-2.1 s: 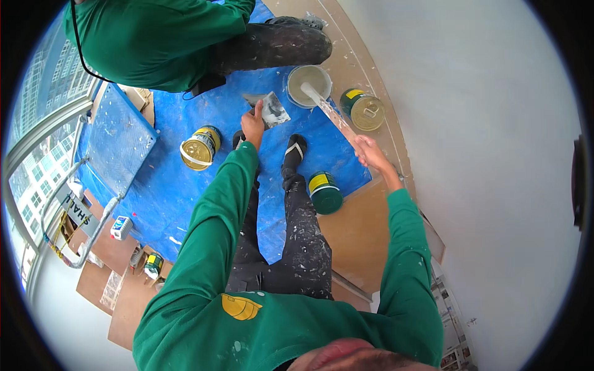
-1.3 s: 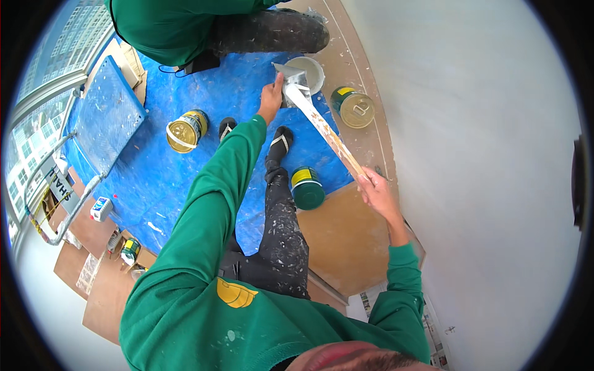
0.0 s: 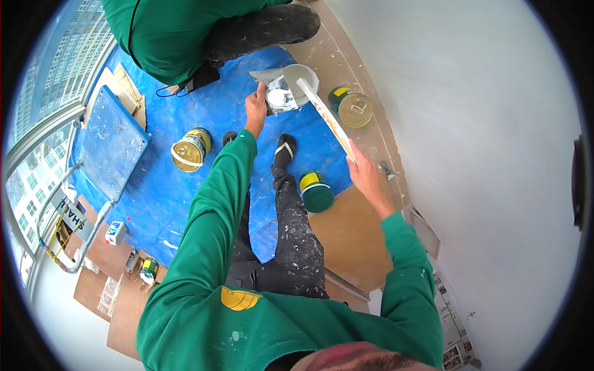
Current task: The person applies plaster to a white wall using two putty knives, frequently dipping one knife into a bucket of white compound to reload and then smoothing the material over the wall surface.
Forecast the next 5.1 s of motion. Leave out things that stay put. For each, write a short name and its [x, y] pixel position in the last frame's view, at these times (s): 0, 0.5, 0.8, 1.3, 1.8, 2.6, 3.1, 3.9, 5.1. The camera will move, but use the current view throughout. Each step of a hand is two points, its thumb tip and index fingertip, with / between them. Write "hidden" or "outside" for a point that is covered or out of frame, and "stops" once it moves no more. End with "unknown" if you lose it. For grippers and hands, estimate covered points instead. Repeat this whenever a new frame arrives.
wooden stirring stick: [328, 118] [315, 99] stops
narrower metal putty knife: [280, 97] [277, 101] [276, 107] [299, 107] [362, 275] hidden outside outside [475, 330]
wide metal putty knife: [267, 76] [269, 75] [276, 76] [352, 89] [487, 218] outside outside outside [465, 340]
left hand: [261, 83]/[264, 102] [255, 85]/[266, 96] [256, 85]/[270, 94] [276, 66]/[294, 88] unknown
right hand: [350, 157]/[353, 139] [310, 122]/[308, 122] [289, 102]/[278, 99] [348, 122]/[344, 124] [462, 241]/[439, 248] outside outside outside [458, 342]/[459, 338]

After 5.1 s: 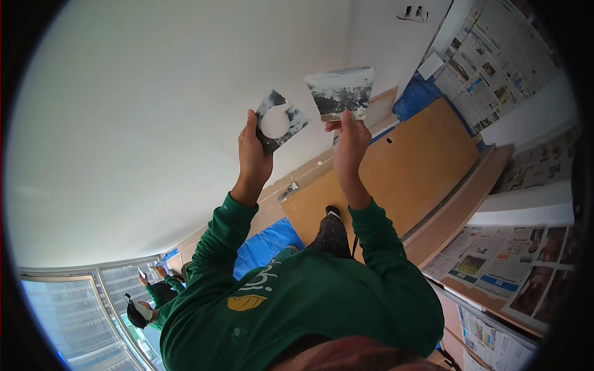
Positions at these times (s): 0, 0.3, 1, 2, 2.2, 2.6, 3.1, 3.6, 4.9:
narrower metal putty knife: [278, 122] [297, 92] [196, 97] [272, 83] [265, 77] [259, 88] [215, 132] [188, 129] [297, 129]
wide metal putty knife: [342, 94] [337, 79] [268, 91] [348, 56] [303, 73] [296, 30] [283, 36] [244, 114] hidden
left hand: [248, 110]/[271, 108] [262, 86]/[286, 83] [158, 123]/[188, 114] [225, 79]/[268, 66] [235, 66]/[273, 53] [217, 87]/[250, 72] [172, 154]/[197, 119] [217, 183]/[182, 138] [277, 135]/[288, 126]
right hand: [346, 112]/[334, 119] [338, 104]/[331, 103] [286, 81]/[281, 81] [330, 67]/[329, 42] [321, 94]/[312, 81] [319, 50]/[294, 41] [299, 45]/[281, 30] [254, 77]/[245, 92] unknown

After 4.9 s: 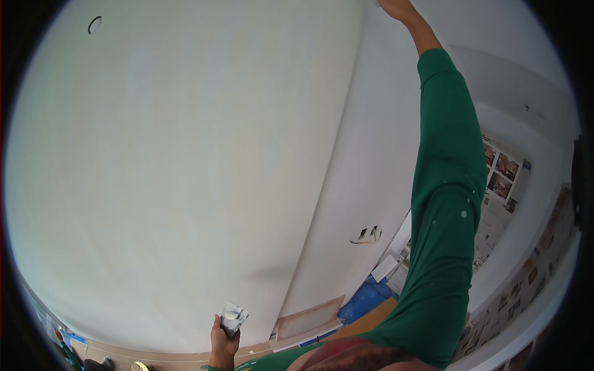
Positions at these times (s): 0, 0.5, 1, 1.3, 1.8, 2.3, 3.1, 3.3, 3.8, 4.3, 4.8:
wide metal putty knife: hidden hidden [340, 86] [330, 141] [347, 101] [341, 92] [332, 79] [325, 119] [357, 84] [366, 36] outside
left hand: [215, 316]/[226, 313] [217, 318]/[228, 316] [213, 312]/[227, 312] [213, 307]/[226, 308] [213, 302]/[228, 301] [209, 317]/[220, 313] [211, 311]/[225, 308] [212, 310]/[227, 309] [209, 310]/[224, 307] [210, 316]/[223, 311] [208, 315]/[222, 311]
right hand: outside outside [350, 102]/[339, 82] [335, 158]/[326, 136] [359, 116]/[348, 96] outside [348, 92]/[334, 70] [337, 133]/[324, 109] [368, 97]/[352, 76] outside outside

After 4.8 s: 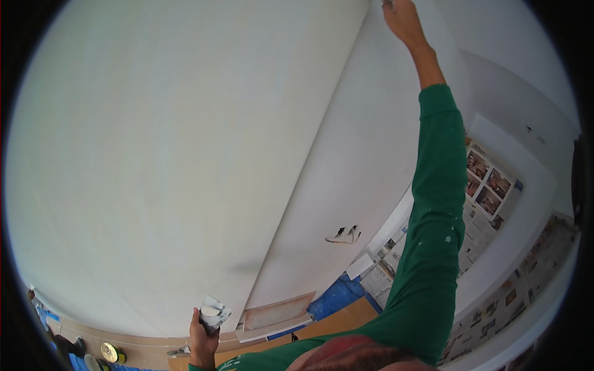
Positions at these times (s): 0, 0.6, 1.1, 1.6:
narrower metal putty knife: [213, 313] [213, 316] [218, 312] [218, 294]
wide metal putty knife: [386, 4] [339, 61] [295, 122] [269, 195]
left hand: [193, 308]/[206, 305] [194, 308]/[208, 305] [200, 302]/[216, 302] [197, 282]/[215, 281]
right hand: [391, 3]/outside [360, 9]/outside [307, 137]/[296, 114] [283, 207]/[272, 189]

